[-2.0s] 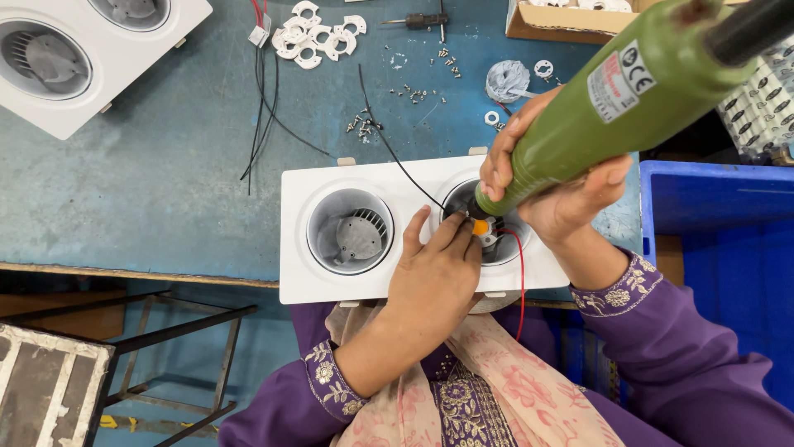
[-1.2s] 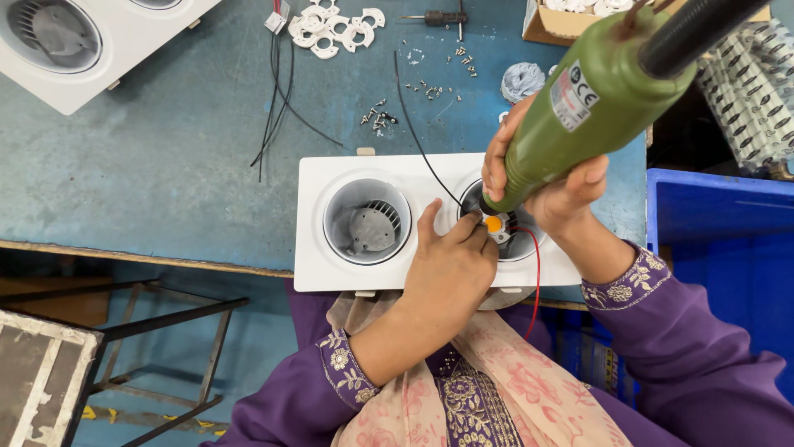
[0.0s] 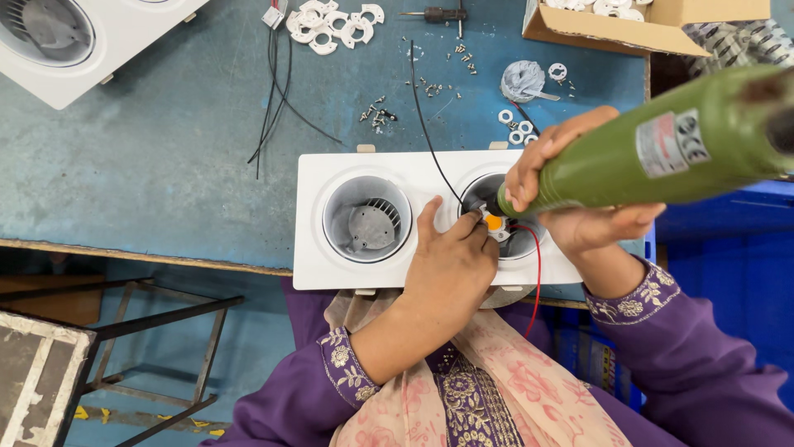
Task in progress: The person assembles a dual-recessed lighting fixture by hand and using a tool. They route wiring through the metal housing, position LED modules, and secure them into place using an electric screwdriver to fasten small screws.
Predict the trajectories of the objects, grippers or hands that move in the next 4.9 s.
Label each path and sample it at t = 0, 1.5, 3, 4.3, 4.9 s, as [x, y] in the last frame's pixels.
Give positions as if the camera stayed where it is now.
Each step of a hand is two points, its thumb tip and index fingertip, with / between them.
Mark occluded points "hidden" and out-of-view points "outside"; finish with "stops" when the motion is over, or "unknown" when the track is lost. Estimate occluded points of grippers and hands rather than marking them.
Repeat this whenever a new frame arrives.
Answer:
green electric screwdriver: [651, 147] [596, 116] [650, 183] [621, 173] [643, 208]
right hand: [672, 214]/[563, 147] [641, 176]/[526, 140] [747, 254]/[600, 198] [700, 239]/[592, 178] [696, 277]/[590, 192]

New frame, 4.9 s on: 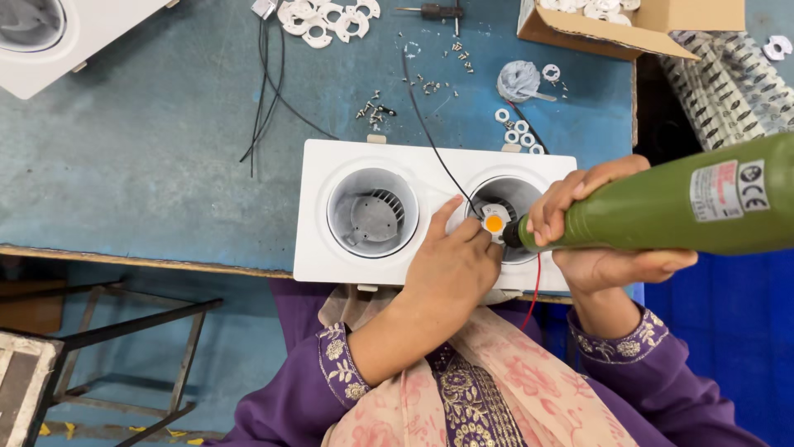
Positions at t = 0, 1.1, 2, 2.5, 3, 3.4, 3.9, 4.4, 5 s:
green electric screwdriver: [670, 205] [782, 174] stops
white dual-recessed light fixture: [435, 219] [435, 219] [435, 219] [435, 219] [435, 219] [435, 226] [446, 225] [446, 225] [452, 223]
LED module with red and black wires: [494, 222] [500, 221] [497, 222] [495, 222] [496, 225] [520, 236] [502, 221] [493, 230] [497, 228]
left hand: [484, 261]/[484, 259] [463, 296]/[478, 262] [461, 296]/[477, 261] [464, 298]/[476, 268] [464, 293]/[479, 259] [461, 301]/[477, 265] [431, 242]/[442, 217] [463, 269]/[462, 250] [439, 297]/[457, 271]
right hand: [700, 272]/[593, 192] [562, 273]/[523, 256] [447, 231]/[442, 212] [494, 260]/[482, 238] [561, 244]/[556, 215] [656, 272]/[571, 204] [483, 251]/[475, 242] [510, 259]/[499, 246] [525, 254]/[509, 237]

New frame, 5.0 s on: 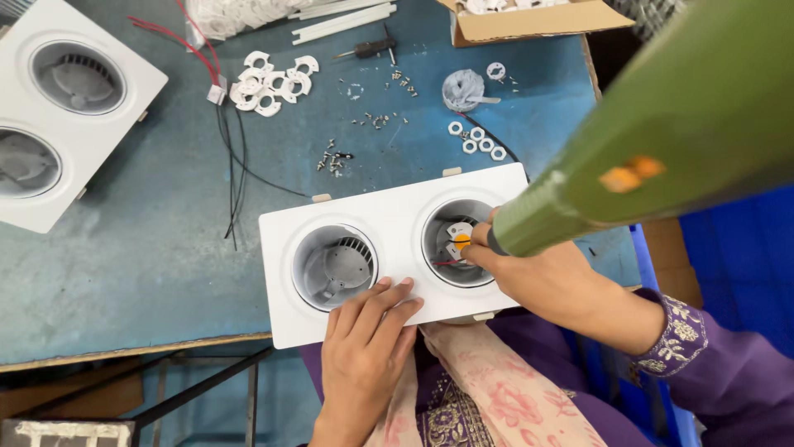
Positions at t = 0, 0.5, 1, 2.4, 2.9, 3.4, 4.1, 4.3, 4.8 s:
white dual-recessed light fixture: [399, 255] [400, 249] [403, 250] [402, 252] [404, 250] [404, 256] [411, 275] [407, 274] [397, 261]
black T-handle tap wrench: [372, 48] [372, 48] [372, 48] [372, 48] [372, 48] [372, 48] [370, 61] [371, 52] [690, 114]
left hand: [409, 326]/[415, 300] [412, 324]/[418, 306] [410, 326]/[418, 308] [412, 326]/[416, 304] [410, 326]/[416, 306] [410, 329]/[414, 309] [412, 341]/[418, 306] [414, 342]/[417, 303] [404, 339]/[408, 295]
right hand: [490, 262]/[470, 249] [489, 260]/[480, 251] [484, 260]/[479, 255] [458, 252]/[454, 246] [458, 257]/[453, 254] [632, 246]/[617, 247] [384, 58]/[383, 50] [376, 50]/[376, 41] [676, 131]/[688, 122]

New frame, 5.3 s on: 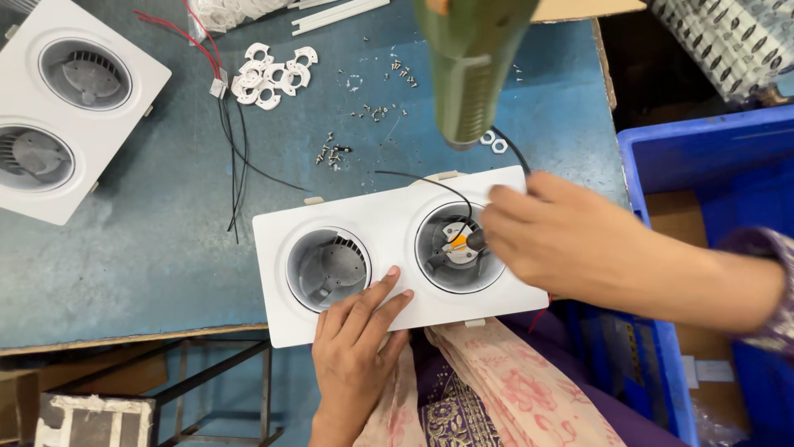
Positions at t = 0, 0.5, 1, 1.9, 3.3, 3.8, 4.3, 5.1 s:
white dual-recessed light fixture: [395, 256] [394, 254] [394, 256] [396, 255] [399, 262] [404, 261] [410, 251] [410, 248]
black T-handle tap wrench: [479, 240] [457, 248] [455, 250] [456, 250] [451, 260] [445, 262] [439, 264] [525, 236]
left hand: [400, 332]/[406, 292] [401, 329]/[405, 290] [399, 333]/[403, 291] [450, 316]/[429, 286] [457, 315]/[433, 288] [454, 317]/[439, 293] [448, 304]/[439, 283] [434, 299]/[439, 292]
right hand: [522, 248]/[508, 230] [492, 250]/[500, 244] [491, 250]/[491, 238] [483, 256]/[474, 232] [482, 264]/[476, 261] [479, 269]/[471, 260] [471, 267]/[470, 255] [552, 240]/[539, 242]

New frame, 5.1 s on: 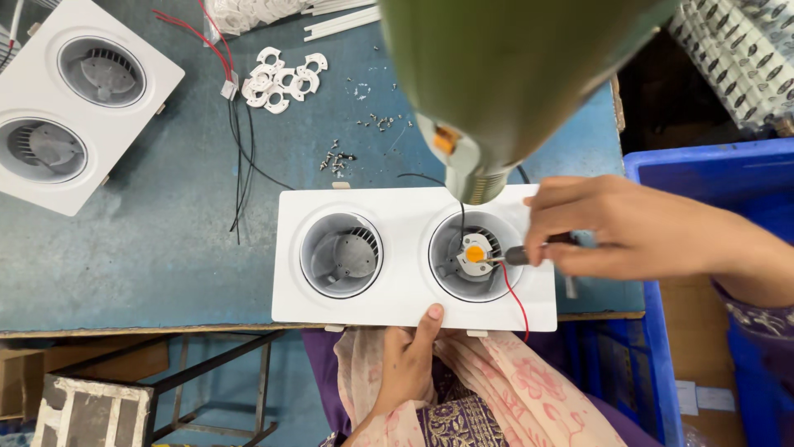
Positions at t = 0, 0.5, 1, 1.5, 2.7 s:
black T-handle tap wrench: [531, 253] [446, 140] [404, 83] [390, 93] [390, 93]
left hand: [435, 309]/[440, 302] [442, 308]/[448, 300] [441, 304]/[443, 285] [442, 311]/[444, 290] [455, 317]/[457, 296]
right hand: [556, 257]/[543, 258] [489, 132]/[479, 108] [422, 109]/[402, 89] [523, 302]/[513, 284] [509, 257]/[496, 244]

